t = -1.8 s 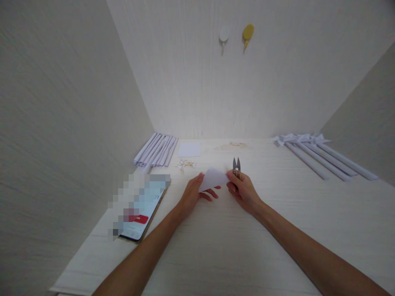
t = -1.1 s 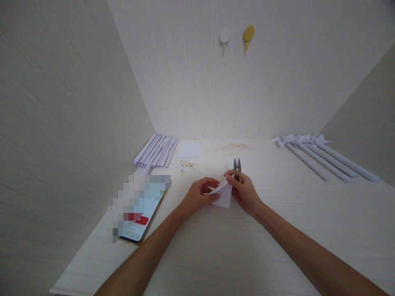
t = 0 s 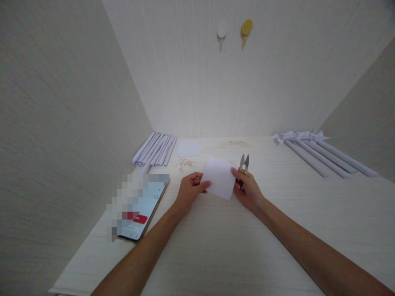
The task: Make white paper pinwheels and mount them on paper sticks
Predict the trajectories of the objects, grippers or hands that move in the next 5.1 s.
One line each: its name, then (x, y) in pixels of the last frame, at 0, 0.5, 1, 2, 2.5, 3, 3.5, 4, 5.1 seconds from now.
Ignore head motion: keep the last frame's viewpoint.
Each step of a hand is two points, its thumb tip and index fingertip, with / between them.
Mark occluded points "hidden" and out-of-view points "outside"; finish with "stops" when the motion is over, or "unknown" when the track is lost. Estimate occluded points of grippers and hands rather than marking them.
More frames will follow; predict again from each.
creased white paper square: (219, 178) (219, 179) (216, 180) (216, 179) (215, 178) (207, 168) (196, 163) (194, 161) (195, 158)
small thread snips: (243, 168) (245, 167) (247, 164) (217, 148) (216, 148) (218, 149) (218, 150) (226, 146) (224, 174)
left hand: (212, 182)/(208, 178) (212, 183)/(209, 188) (213, 183)/(211, 189) (212, 181)/(209, 187) (210, 181)/(209, 187) (203, 173)/(202, 180) (195, 171)/(191, 173) (197, 172)/(193, 171) (200, 172)/(199, 175)
right hand: (230, 169)/(236, 178) (230, 169)/(237, 177) (240, 163)/(237, 167) (218, 148)/(219, 147) (219, 149)/(218, 147) (222, 148)/(220, 148) (223, 150)/(222, 151) (225, 147)/(221, 153) (219, 174)/(213, 179)

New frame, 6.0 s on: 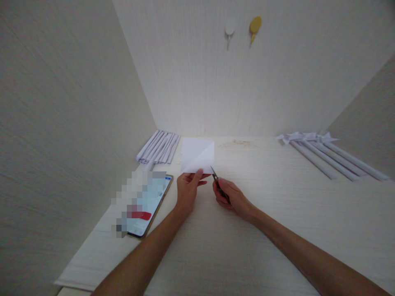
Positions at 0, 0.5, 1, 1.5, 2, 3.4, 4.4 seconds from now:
creased white paper square: (197, 155) (199, 156) (199, 156) (199, 157) (200, 156) (199, 159) (204, 163)
left hand: (203, 169)/(205, 170) (204, 169)/(206, 171) (204, 170)/(206, 171) (204, 170)/(206, 171) (204, 170)/(206, 170) (206, 171)/(207, 171) (209, 176)/(209, 172)

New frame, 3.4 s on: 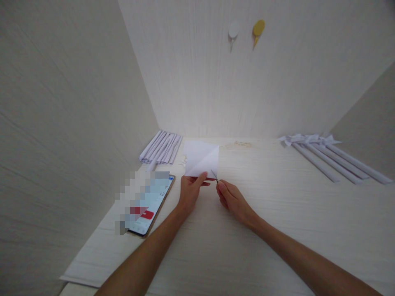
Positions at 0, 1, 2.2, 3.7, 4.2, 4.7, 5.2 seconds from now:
creased white paper square: (202, 160) (206, 164) (208, 165) (185, 154) (194, 160) (197, 162) (197, 162)
left hand: (208, 172)/(210, 171) (211, 177)/(211, 173) (213, 179)/(213, 180) (192, 166)/(191, 172) (203, 170)/(204, 172) stops

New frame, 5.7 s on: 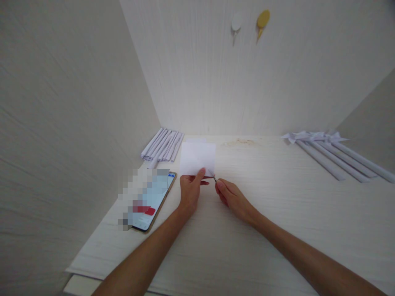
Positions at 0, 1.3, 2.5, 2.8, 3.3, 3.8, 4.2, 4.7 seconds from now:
creased white paper square: (198, 159) (199, 159) (200, 159) (201, 158) (202, 159) (206, 160) stops
left hand: (206, 169)/(208, 170) (206, 168)/(209, 171) (207, 169)/(208, 172) (206, 169)/(209, 175) (208, 170)/(213, 177) (211, 172)/(214, 177) stops

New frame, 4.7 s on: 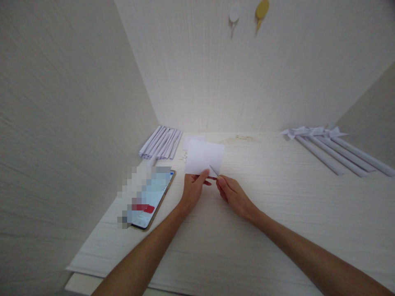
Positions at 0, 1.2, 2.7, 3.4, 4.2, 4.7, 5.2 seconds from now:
creased white paper square: (205, 158) (208, 161) (208, 162) (191, 151) (196, 152) stops
left hand: (211, 170)/(213, 171) (208, 169)/(207, 169) (209, 169)/(207, 171) (191, 161)/(186, 170) (207, 166)/(211, 171) stops

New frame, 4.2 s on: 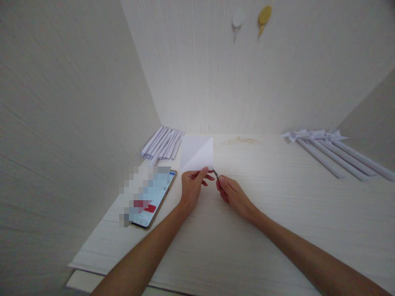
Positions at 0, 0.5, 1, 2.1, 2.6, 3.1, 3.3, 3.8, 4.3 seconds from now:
creased white paper square: (197, 153) (199, 155) (199, 155) (200, 155) (201, 155) (201, 155) (201, 154) (205, 157) (206, 157)

